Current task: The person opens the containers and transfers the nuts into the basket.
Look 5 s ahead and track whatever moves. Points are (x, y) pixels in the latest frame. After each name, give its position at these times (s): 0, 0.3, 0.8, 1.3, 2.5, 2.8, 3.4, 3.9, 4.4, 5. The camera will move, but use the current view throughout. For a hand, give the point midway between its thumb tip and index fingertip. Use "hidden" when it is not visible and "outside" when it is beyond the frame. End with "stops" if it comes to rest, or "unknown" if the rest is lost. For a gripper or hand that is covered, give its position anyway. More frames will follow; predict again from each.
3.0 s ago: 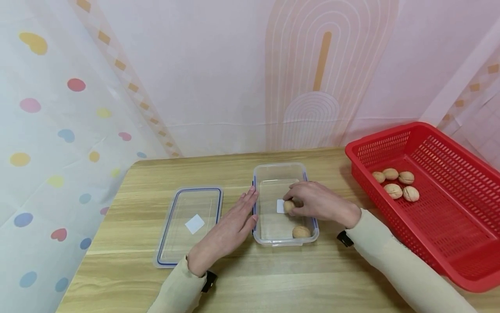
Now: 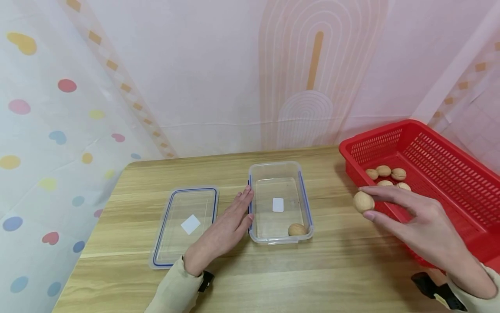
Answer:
walnut: (363, 202) (382, 199) (408, 193) (420, 179) (419, 165) (417, 165) (416, 171) (418, 176) (417, 179) (413, 182)
right hand: (351, 207) (370, 202) (392, 191) (406, 175) (405, 163) (403, 163) (403, 168) (406, 174) (403, 177) (401, 180)

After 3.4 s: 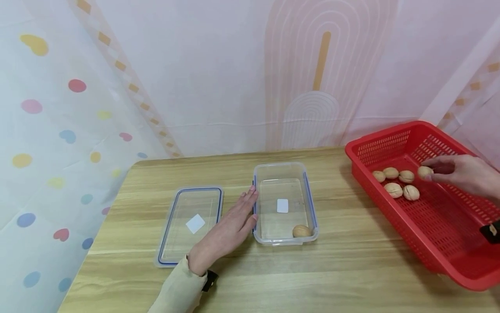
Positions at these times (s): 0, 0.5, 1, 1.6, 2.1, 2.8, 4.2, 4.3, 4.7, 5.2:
walnut: (425, 173) (427, 178) (426, 182) (421, 184) stops
right hand: (411, 170) (414, 176) (411, 180) (409, 182) (408, 182) (407, 162) (362, 198) (355, 204) (329, 220) (301, 224)

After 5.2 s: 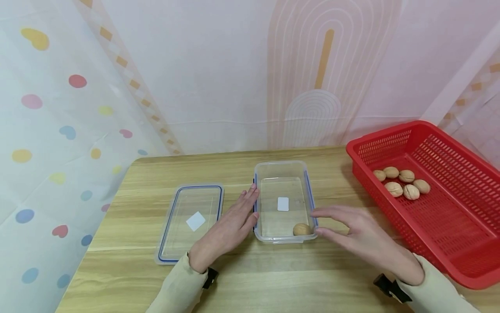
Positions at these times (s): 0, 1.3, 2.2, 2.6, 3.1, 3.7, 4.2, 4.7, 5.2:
walnut: (302, 230) (302, 230) (297, 230) (287, 226) (287, 228) (287, 228) (285, 222) (289, 217) (299, 215)
right hand: (302, 222) (285, 224) (282, 226) (273, 222) (272, 225) (274, 228) (272, 223) (277, 217) (287, 215)

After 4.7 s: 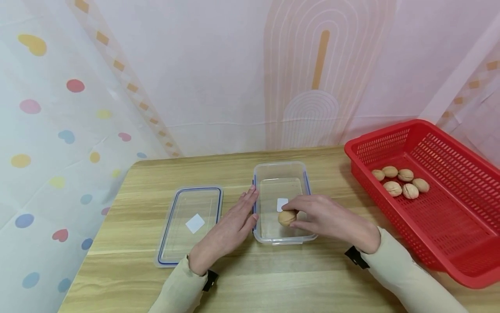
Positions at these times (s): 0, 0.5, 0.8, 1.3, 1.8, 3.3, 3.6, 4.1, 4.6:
walnut: (287, 218) (298, 216) (307, 216) (322, 215) (343, 213) (408, 184) (411, 180) (409, 182) (402, 192)
right hand: (276, 218) (286, 216) (294, 216) (309, 215) (328, 214) (396, 187) (400, 181) (397, 181) (387, 189)

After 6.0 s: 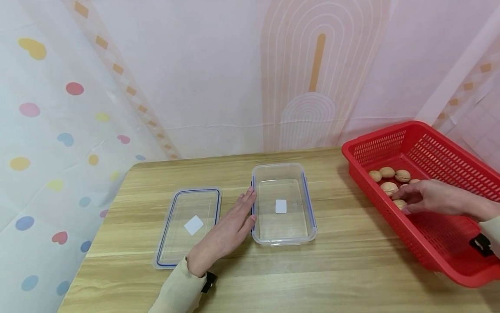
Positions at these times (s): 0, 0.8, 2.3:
right hand: (381, 205) (381, 206) (397, 179)

